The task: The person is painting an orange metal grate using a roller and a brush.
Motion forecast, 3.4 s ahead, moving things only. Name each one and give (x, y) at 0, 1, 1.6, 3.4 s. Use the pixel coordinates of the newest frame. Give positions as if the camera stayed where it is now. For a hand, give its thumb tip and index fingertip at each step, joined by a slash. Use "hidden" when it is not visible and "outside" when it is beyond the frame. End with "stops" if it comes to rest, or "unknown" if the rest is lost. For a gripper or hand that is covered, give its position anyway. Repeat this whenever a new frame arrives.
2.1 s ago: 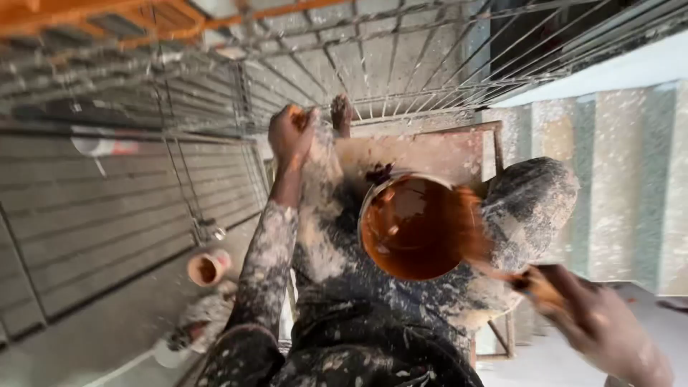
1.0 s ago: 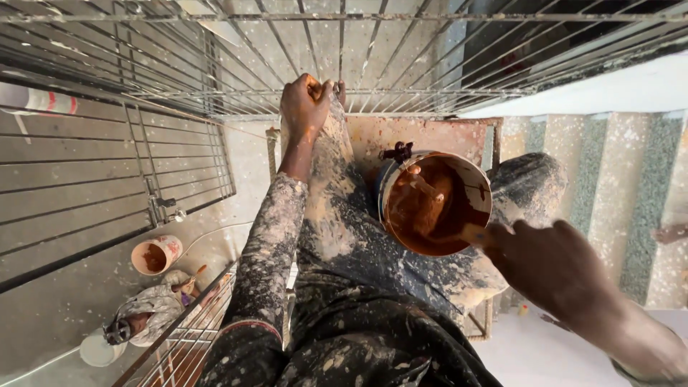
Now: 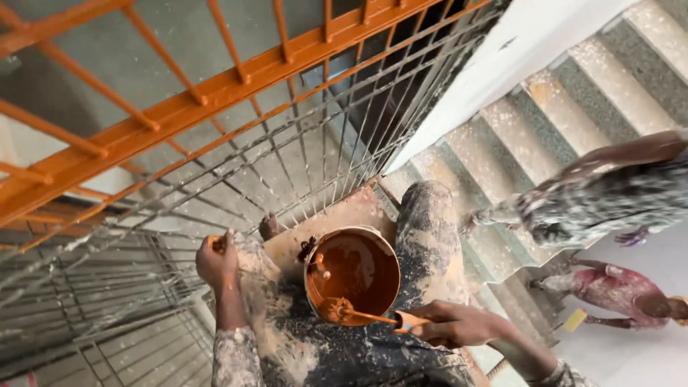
small paint roller with orange handle: (371, 316) (397, 301) (454, 200) (434, 28)
left hand: (233, 231)/(226, 243) (206, 237)/(202, 243) (209, 245)/(205, 256) (196, 268)/(189, 278)
right hand: (419, 334)/(400, 324) (435, 313)/(425, 309) (484, 229)/(459, 243) (410, 57)/(409, 73)

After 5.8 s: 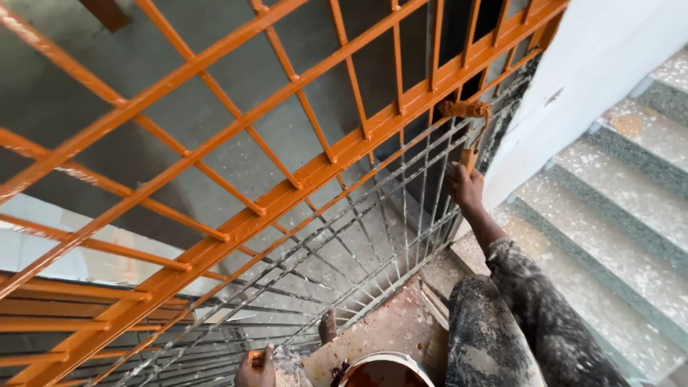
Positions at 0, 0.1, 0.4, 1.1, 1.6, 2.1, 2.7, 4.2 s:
small paint roller with orange handle: (471, 129) (466, 130) (450, 144) (430, 165) (449, 133) (431, 164) (428, 166) (413, 160)
right hand: (454, 162)/(454, 174) (452, 166)/(453, 179) (436, 176)/(441, 189) (419, 194)/(414, 198) (430, 168)/(432, 179) (426, 196)/(428, 205) (431, 198)/(433, 182) (418, 187)/(415, 181)

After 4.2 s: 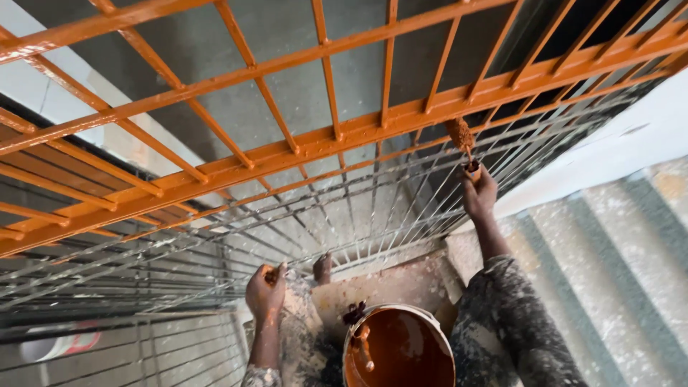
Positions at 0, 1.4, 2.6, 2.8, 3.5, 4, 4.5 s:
small paint roller with orange handle: (467, 149) (415, 180) (420, 162) (415, 177) (397, 176) (375, 190) (397, 173)
right hand: (460, 177)/(459, 170) (435, 199)/(438, 184) (423, 194)/(421, 185) (421, 205)/(419, 197) (422, 193)/(422, 184) (395, 211)/(396, 195) (398, 203)/(397, 199)

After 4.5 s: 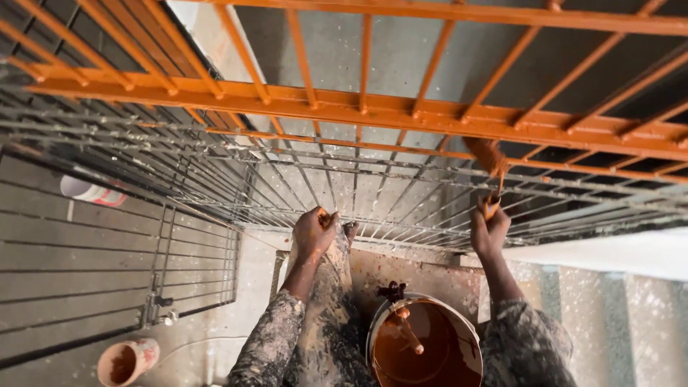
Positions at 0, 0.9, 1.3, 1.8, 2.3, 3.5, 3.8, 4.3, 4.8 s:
small paint roller with orange handle: (492, 176) (425, 186) (433, 175) (442, 176) (440, 169) (421, 158) (398, 170) (431, 165) (402, 175)
right hand: (477, 205)/(477, 201) (445, 211)/(450, 199) (459, 198)/(466, 189) (450, 208)/(457, 203) (437, 212)/(435, 208) (448, 183)/(452, 181) (430, 193)/(433, 184) (448, 188)/(451, 182) (427, 203)/(432, 194)

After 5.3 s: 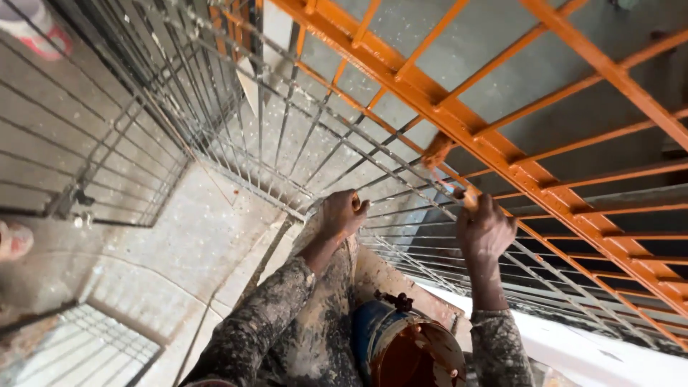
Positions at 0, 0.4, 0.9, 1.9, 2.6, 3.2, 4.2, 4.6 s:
small paint roller with orange handle: (445, 173) (432, 183) (466, 183) (440, 191) (473, 222) (457, 184) (468, 220) (473, 234)
left hand: (371, 204)/(358, 208) (372, 206)/(359, 211) (372, 208)/(358, 214) (372, 206)/(359, 212) (374, 205)/(360, 210) (371, 199)/(359, 204) (378, 200)/(361, 199) (421, 259)/(421, 235)
right hand: (470, 211)/(475, 207) (447, 215)/(453, 213) (497, 211)/(500, 218) (447, 222)/(449, 212) (481, 254)/(486, 257) (473, 221)/(484, 221) (463, 257)/(466, 258) (438, 269)/(453, 267)

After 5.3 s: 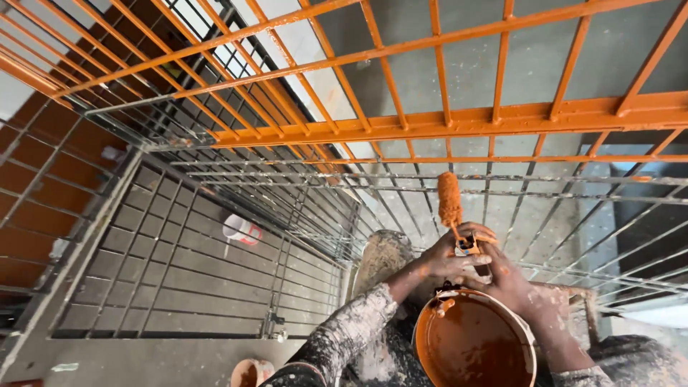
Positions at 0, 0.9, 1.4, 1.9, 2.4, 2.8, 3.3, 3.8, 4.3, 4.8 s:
small paint roller with orange handle: (456, 220) (373, 179) (374, 183) (369, 186) (362, 188) (360, 177) (357, 182) (359, 177) (348, 177) (376, 181)
left hand: (486, 260)/(492, 241) (376, 202)/(367, 206) (378, 207)/(372, 214) (380, 203)/(379, 214) (376, 210)/(368, 217) (375, 198)/(368, 204) (364, 203)/(360, 208) (356, 194)/(346, 189) (352, 194)/(348, 194) (382, 203)/(376, 205)
right hand: (466, 281)/(482, 233) (506, 282)/(517, 255) (506, 285)/(516, 261) (503, 287)/(512, 264) (501, 290)/(512, 267) (504, 295)/(514, 273) (513, 299)/(522, 275) stops

